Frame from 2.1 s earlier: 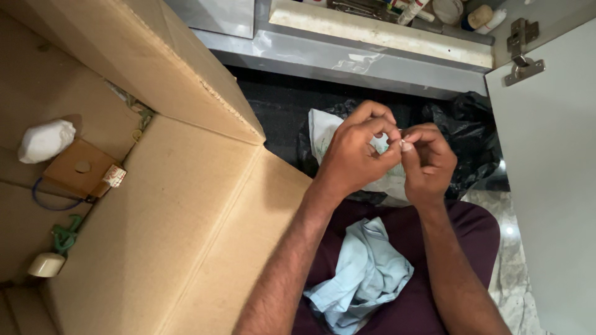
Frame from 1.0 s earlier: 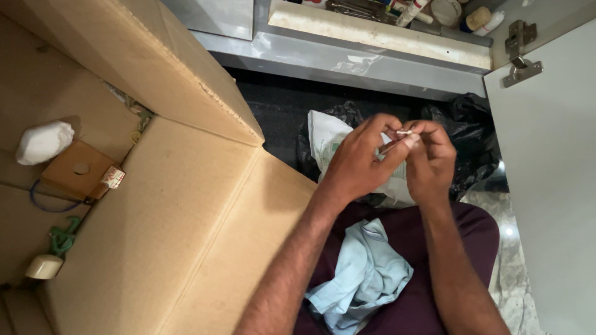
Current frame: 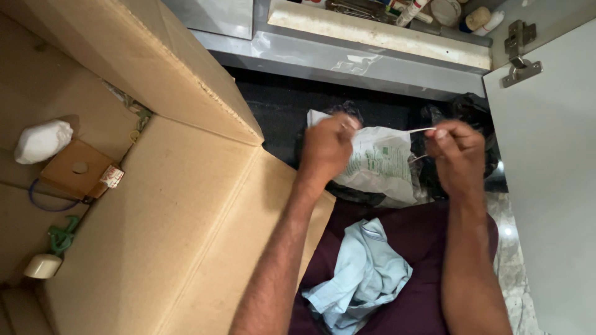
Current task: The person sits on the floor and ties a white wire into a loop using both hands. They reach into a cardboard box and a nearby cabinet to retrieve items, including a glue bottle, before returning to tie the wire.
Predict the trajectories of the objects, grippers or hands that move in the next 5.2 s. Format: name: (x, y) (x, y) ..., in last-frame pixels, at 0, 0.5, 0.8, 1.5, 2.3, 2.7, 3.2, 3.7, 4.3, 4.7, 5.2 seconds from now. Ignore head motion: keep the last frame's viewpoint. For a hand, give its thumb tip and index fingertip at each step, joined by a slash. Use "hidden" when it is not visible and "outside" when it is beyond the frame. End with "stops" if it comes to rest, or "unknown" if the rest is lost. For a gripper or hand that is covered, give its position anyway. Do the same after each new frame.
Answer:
white wire: (417, 131) (424, 142) (402, 140) (376, 135) (396, 146) (399, 145) (366, 121) (366, 120) (386, 138) (385, 147) (388, 142)
left hand: (355, 119)/(359, 120) (405, 173)/(406, 184) (402, 147)/(422, 136) (368, 138)/(381, 133) (387, 154)/(397, 165) (395, 151)/(417, 151) (369, 115)/(381, 98) (366, 120)/(373, 109) (379, 143)/(391, 142) (381, 148)/(387, 158) (387, 148)/(384, 165)
right hand: (439, 132)/(433, 132) (450, 120)/(444, 122) (384, 145)/(384, 144) (379, 157)/(379, 154) (402, 137)/(406, 137) (402, 129)/(401, 132) (367, 148)/(367, 142) (366, 161)/(365, 155) (386, 145)/(391, 138) stops

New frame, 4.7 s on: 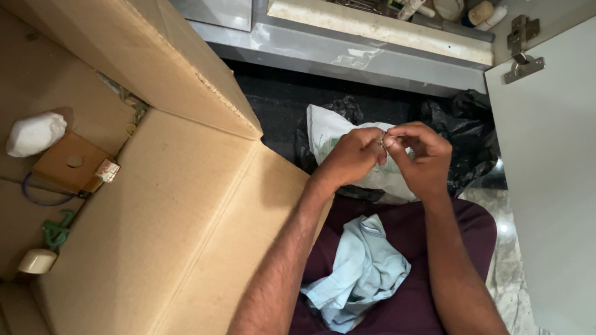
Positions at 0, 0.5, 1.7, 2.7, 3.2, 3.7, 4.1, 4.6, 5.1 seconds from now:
left hand: (380, 144)/(385, 154) (385, 143)/(382, 160) (392, 146)/(395, 157) (389, 136)/(392, 138) (380, 130)/(384, 128) (382, 136)/(380, 135) (379, 132)/(382, 136) (379, 138)/(377, 138) (376, 138)/(376, 142)
right hand: (387, 140)/(391, 131) (384, 140)/(390, 133) (391, 143)/(388, 139) (400, 136)/(393, 132) (394, 138)/(389, 133) (380, 145)/(387, 128) (389, 144)/(394, 131) (382, 142)/(387, 135) (375, 147)/(389, 142)

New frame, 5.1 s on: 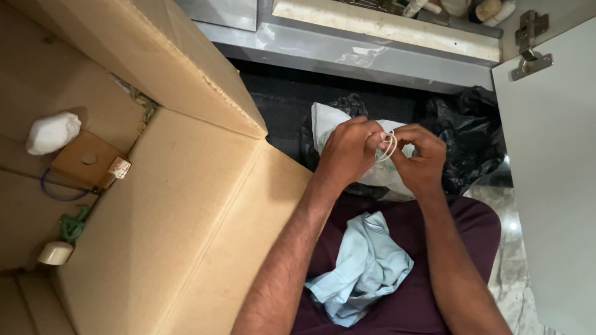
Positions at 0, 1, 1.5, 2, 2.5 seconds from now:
white wire: (387, 146) (380, 140) (391, 136) (400, 134) (388, 133)
left hand: (381, 134)/(381, 138) (376, 131)/(377, 133) (378, 126)/(377, 132) (385, 137)/(385, 139) (394, 137)/(393, 124)
right hand: (380, 144)/(394, 138) (379, 142)/(385, 137) (419, 124)/(416, 122) (421, 118)/(418, 118) (402, 123)/(403, 122)

